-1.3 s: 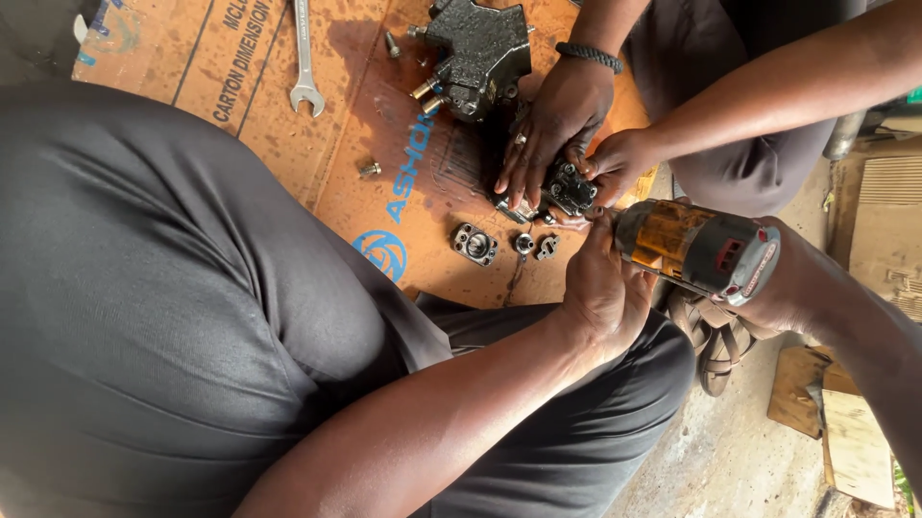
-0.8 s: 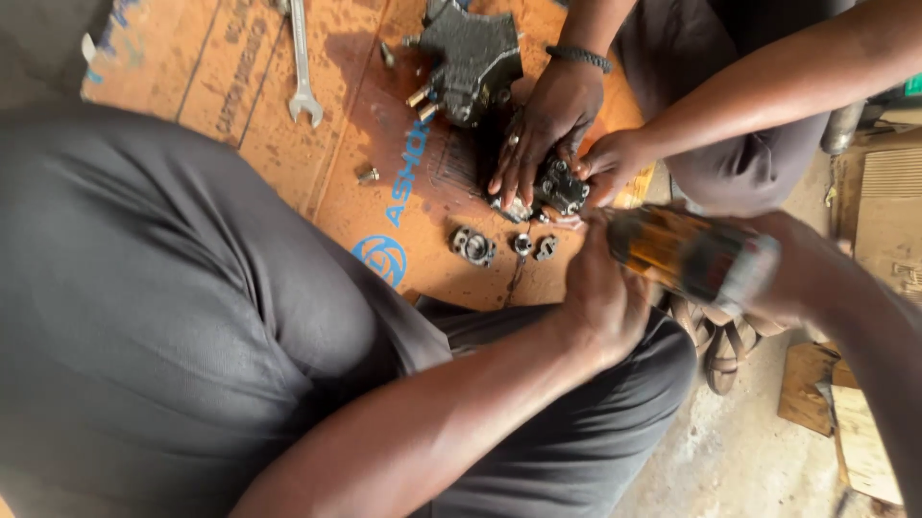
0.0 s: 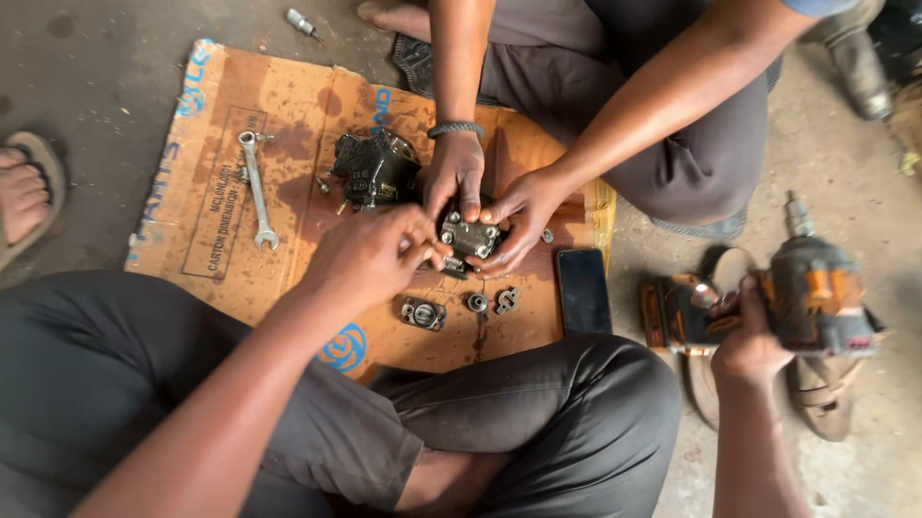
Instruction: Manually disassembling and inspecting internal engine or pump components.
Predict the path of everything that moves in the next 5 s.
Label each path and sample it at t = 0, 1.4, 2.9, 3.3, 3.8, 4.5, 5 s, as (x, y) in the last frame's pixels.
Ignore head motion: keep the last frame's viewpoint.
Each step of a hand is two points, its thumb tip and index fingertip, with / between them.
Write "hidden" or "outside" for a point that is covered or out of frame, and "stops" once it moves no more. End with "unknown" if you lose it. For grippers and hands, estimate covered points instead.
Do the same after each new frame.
orange and grey cordless impact wrench: (778, 299) (745, 276) stops
black pump housing with round bore: (377, 167) (393, 148) (426, 185) (435, 182) (438, 179) (446, 163) (471, 170)
short cylindrical steel tappet: (477, 302) (477, 302) (477, 302) (477, 302) (475, 269) (470, 274) (479, 269)
left hand: (424, 251)/(418, 234) (387, 187)/(364, 143) (432, 213)/(442, 144) (428, 209)/(424, 133) (432, 213)/(420, 152) (428, 199)/(407, 155) (342, 224)/(346, 216)
right hand: (745, 284)/(757, 279) (602, 210)/(611, 192) (561, 214)/(561, 207) (539, 224)/(536, 217) (485, 270)/(484, 255) (482, 272)/(481, 261) (542, 234)/(544, 229)

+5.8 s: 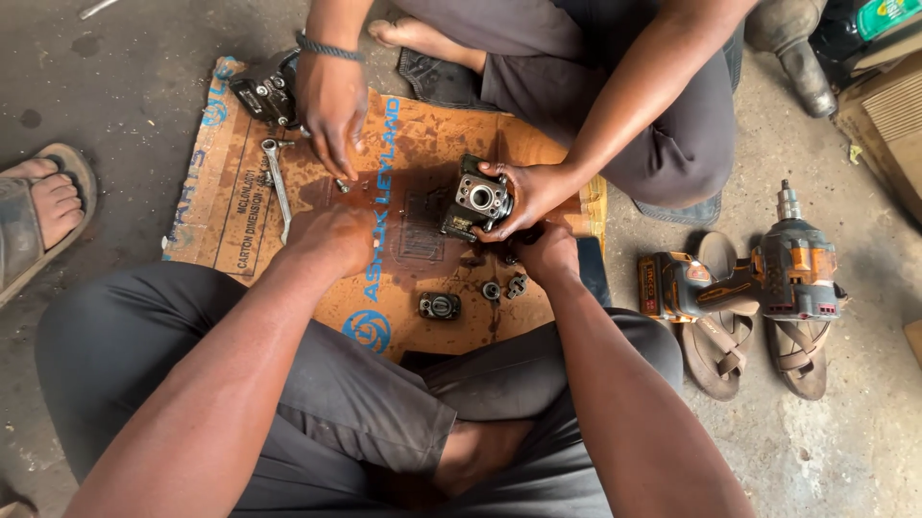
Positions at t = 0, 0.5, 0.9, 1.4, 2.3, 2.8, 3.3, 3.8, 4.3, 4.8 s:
steel coil spring: hidden hidden hidden (495, 274) (489, 274) (483, 270) (445, 214) (458, 231) (453, 227) (224, 95)
thin steel plunger rod: hidden hidden (457, 252) (465, 266) (468, 272) hidden hidden hidden hidden hidden
small round spring retainer: hidden hidden (498, 244) (475, 268) (474, 274) (456, 251) (437, 228) (454, 244) (449, 240) (239, 126)
left hand: (352, 245)/(359, 231) (392, 246)/(389, 230) (451, 270)/(459, 249) (462, 275)/(471, 254) (463, 279)/(470, 260) (461, 274)/(470, 256) (430, 233)/(433, 216) (446, 242)/(450, 233) (436, 237)/(444, 227) (216, 131)/(210, 112)
right hand: (509, 238)/(527, 235) (512, 255)/(524, 243) (506, 258)/(510, 246) (486, 282)/(492, 262) (484, 293)/(490, 265) (485, 285)/(493, 250) (489, 279)/(498, 258) (489, 294)/(488, 275) (488, 250)/(484, 251) (357, 240)/(351, 200)

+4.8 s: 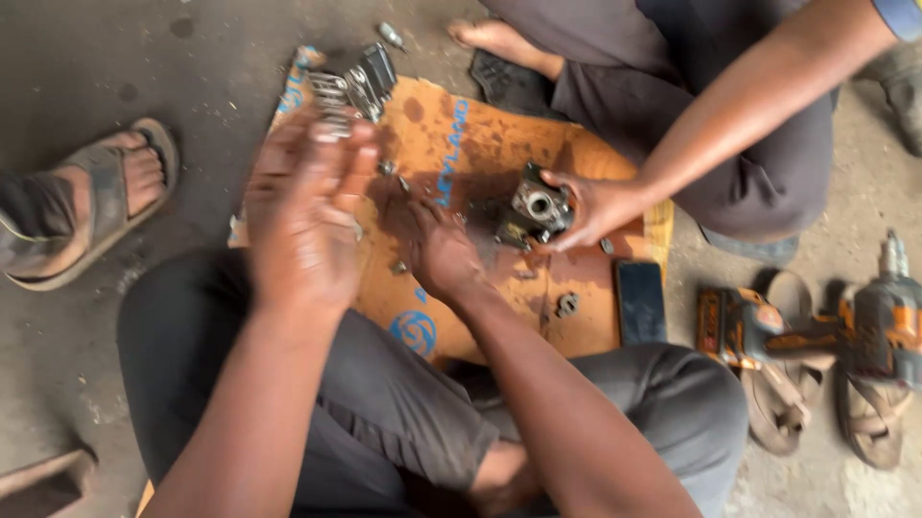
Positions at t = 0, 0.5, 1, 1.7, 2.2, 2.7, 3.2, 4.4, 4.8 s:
steel coil spring: (331, 101) (284, 95) (417, 139) (487, 204) (499, 203) (535, 259) (548, 281) (546, 290) (544, 294)
short cylindrical steel tappet: hidden hidden hidden hidden hidden (586, 284) (567, 286) (562, 291) (560, 295)
small round spring retainer: (331, 128) (288, 120) (406, 154) (471, 215) (485, 215) hidden hidden hidden hidden
left hand: (316, 136)/(311, 115) (277, 134)/(273, 111) (390, 164)/(391, 139) (472, 221)/(476, 204) (480, 219)/(481, 198) (517, 262)/(524, 245) (527, 282)/(536, 264) (532, 298)/(540, 278) (529, 300)/(538, 281)
right hand: (414, 245)/(412, 204) (378, 149)/(400, 130) (420, 217)/(425, 194) (515, 308)/(502, 269) (452, 319)/(433, 297) (577, 297)/(589, 262) (562, 306)/(569, 274) (565, 308)/(565, 281) (562, 312)/(561, 282)

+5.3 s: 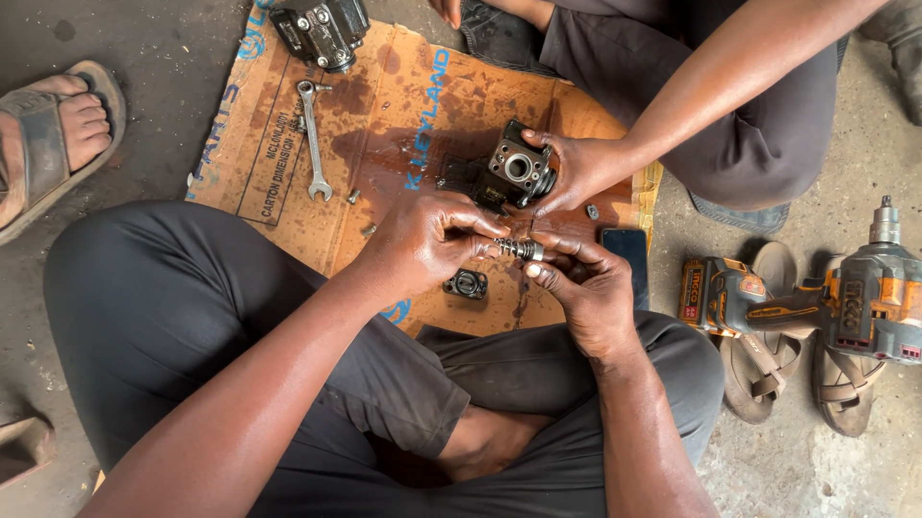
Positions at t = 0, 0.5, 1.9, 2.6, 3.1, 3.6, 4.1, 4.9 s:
steel coil spring: (514, 248) (518, 245) (515, 244) (524, 252) (532, 251) (509, 229) (504, 241) (501, 239)
short cylindrical steel tappet: (533, 250) (536, 249) (533, 247) (542, 242) (543, 232) (532, 243) (526, 245) hidden
left hand: (494, 247)/(503, 231) (496, 245)/(504, 228) (493, 242)/(497, 234) (508, 257)/(515, 247) (512, 262)/(515, 257) (491, 213)/(504, 215) (487, 232)/(504, 231) (495, 221)/(512, 228)
right hand: (532, 272)/(537, 240) (532, 270)/(539, 237) (530, 265)/(536, 235) (549, 259)/(547, 226) (549, 240)/(546, 219) (520, 261)/(527, 220) (526, 251)/(513, 243) (526, 251)/(496, 266)

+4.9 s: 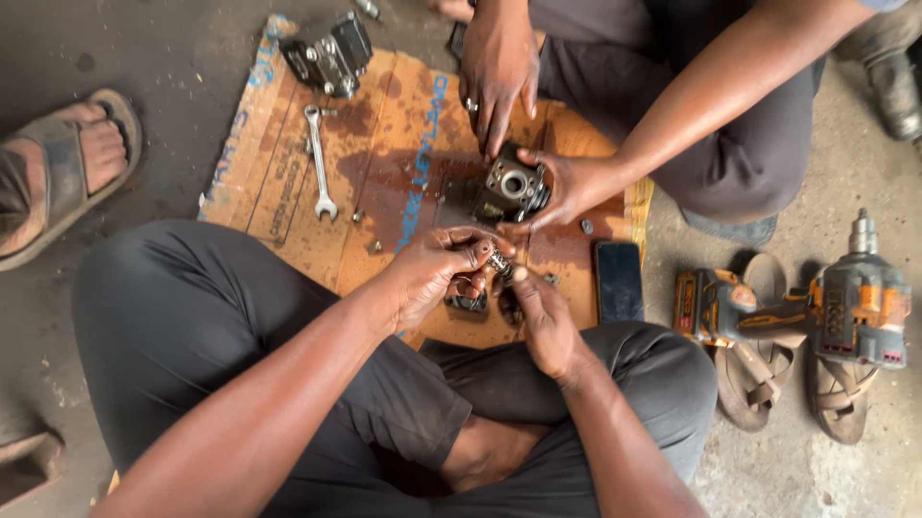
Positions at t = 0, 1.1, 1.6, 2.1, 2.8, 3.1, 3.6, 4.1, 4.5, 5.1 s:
steel coil spring: (498, 262) (525, 250) (520, 253) (509, 263) (500, 265) (497, 266) (502, 261) (507, 256) (507, 278) (511, 282)
short cylindrical steel tappet: hidden (503, 249) (499, 244) hidden hidden hidden hidden hidden (516, 255) (524, 266)
left hand: (491, 246)/(509, 252) (502, 267)/(514, 239) (498, 251)/(506, 243) (496, 247)/(507, 264) (490, 255)/(488, 265) (488, 260)/(485, 259) (492, 266)/(492, 261) (491, 238)/(504, 259) (501, 237)/(515, 246) (512, 250)/(515, 247)
right hand: (522, 272)/(495, 287) (534, 263)/(540, 235) (523, 271)/(530, 243) (526, 257)/(519, 252) (515, 262)/(512, 268) (511, 262)/(511, 270) (510, 262)/(507, 262) (523, 258)/(506, 239) (498, 303)/(529, 226) (494, 298)/(528, 247)

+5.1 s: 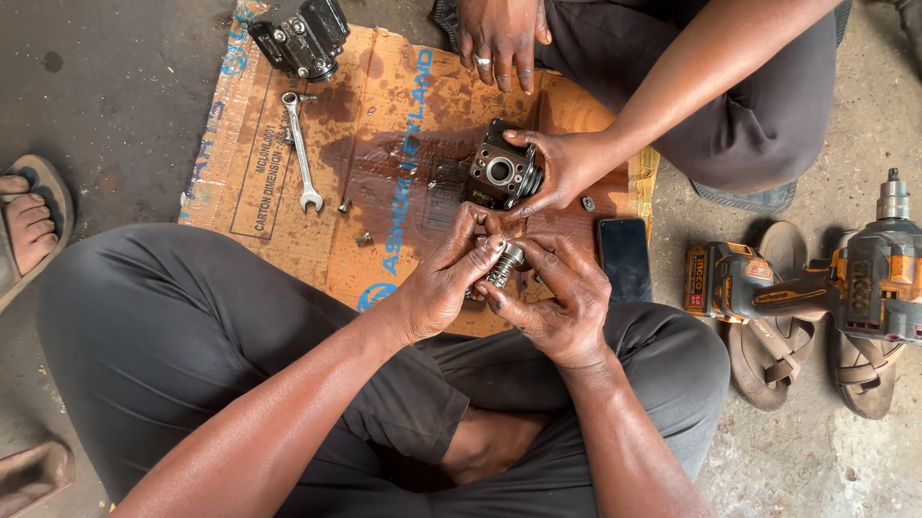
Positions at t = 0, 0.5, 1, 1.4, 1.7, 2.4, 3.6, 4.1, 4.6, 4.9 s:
steel coil spring: (498, 272) (498, 243) (503, 233) (514, 215) (511, 211) (510, 170) (515, 166) (503, 168) (500, 166) (508, 172)
short cylindrical steel tappet: (511, 255) (504, 238) (504, 225) (517, 212) (514, 208) (511, 166) (527, 183) (512, 195) (509, 178) (510, 165)
left hand: (498, 239)/(503, 235) (488, 238)/(496, 223) (506, 244)/(508, 211) (517, 231)/(529, 185) (517, 231)/(533, 178) (504, 188)/(520, 142) (512, 180)/(524, 150) (500, 185)/(502, 167) (502, 166)/(491, 173) (500, 172)/(499, 162)
right hand: (481, 290)/(514, 234) (494, 259)/(502, 242) (543, 215)/(506, 238) (546, 212)/(512, 218) (542, 215)/(516, 219) (547, 210)/(520, 210) (552, 203)/(545, 184) (508, 204)/(516, 184) (513, 181)/(514, 173) (517, 171)/(517, 164)

